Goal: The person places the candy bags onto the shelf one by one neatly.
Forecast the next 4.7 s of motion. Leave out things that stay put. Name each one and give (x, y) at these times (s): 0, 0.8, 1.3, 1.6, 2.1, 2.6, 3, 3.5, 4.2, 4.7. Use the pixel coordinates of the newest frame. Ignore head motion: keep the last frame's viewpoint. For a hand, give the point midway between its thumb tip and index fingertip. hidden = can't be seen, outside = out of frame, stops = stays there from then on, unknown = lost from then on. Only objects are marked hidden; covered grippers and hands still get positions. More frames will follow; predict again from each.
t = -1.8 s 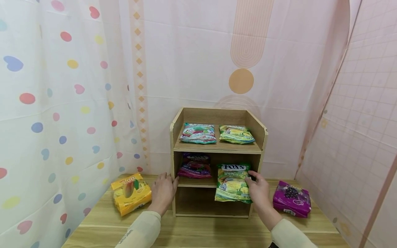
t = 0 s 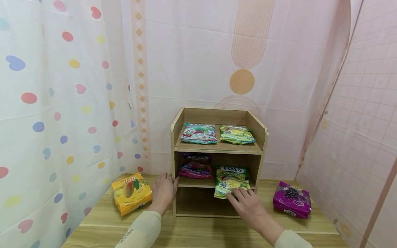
green Fox's candy bag: (232, 182) (234, 176) (235, 174) (235, 174) (235, 174) (234, 174) (234, 173) (233, 170) stops
right hand: (222, 195) (224, 187) (224, 187) (224, 189) (224, 189) (224, 192) (223, 191) (219, 189) (220, 191) (225, 196)

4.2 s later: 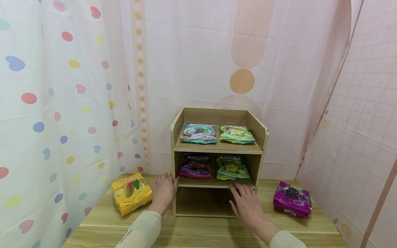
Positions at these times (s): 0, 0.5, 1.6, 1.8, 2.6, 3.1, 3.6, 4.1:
purple Lot 100 candy bag: (293, 199) (293, 199) (293, 199) (293, 199) (292, 197) (289, 199) (285, 202) (282, 206)
right hand: (220, 191) (225, 196) (256, 206) (263, 203) (273, 203) (270, 207) (265, 210) (271, 201)

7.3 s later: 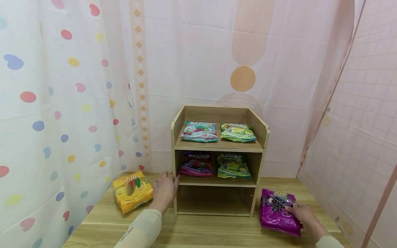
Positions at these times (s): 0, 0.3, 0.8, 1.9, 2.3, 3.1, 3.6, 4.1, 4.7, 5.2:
purple Lot 100 candy bag: (280, 211) (277, 210) (278, 204) (280, 202) (270, 205) (253, 213) (245, 217) (238, 222) (234, 215) (235, 215)
right hand: (280, 206) (277, 204) (279, 199) (280, 205) (270, 208) (254, 211) (247, 214) (239, 216) (234, 205) (237, 211)

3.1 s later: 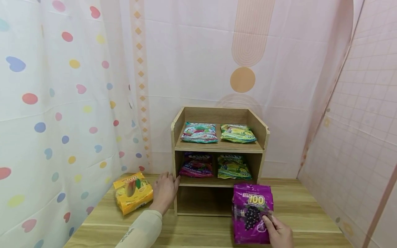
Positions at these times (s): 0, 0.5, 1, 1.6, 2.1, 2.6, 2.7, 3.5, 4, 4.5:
purple Lot 100 candy bag: (253, 214) (245, 217) (238, 222) (234, 215) (235, 215) (234, 216) (234, 216) (235, 214) (234, 210) (233, 207)
right hand: (254, 212) (247, 215) (239, 217) (234, 206) (237, 212) (239, 214) (234, 219) (221, 237) (221, 232) (225, 217)

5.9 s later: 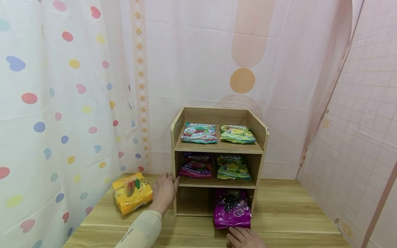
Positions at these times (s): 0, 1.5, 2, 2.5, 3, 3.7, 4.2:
purple Lot 100 candy bag: (233, 209) (233, 204) (232, 203) stops
right hand: (218, 243) (217, 232) (218, 227) (217, 225) (218, 222) (224, 219) (229, 214)

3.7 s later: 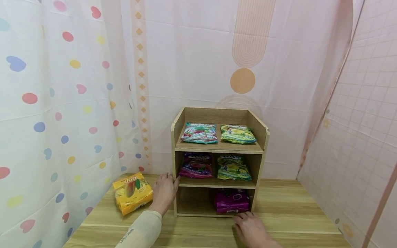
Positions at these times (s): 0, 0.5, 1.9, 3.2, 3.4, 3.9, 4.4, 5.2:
left hand: (168, 176) (167, 176) (168, 176) (167, 175) (167, 175) (163, 182) (142, 191) (143, 200)
right hand: (224, 220) (229, 214) (248, 188) (247, 186) (247, 186) (247, 186) (246, 186) (246, 183)

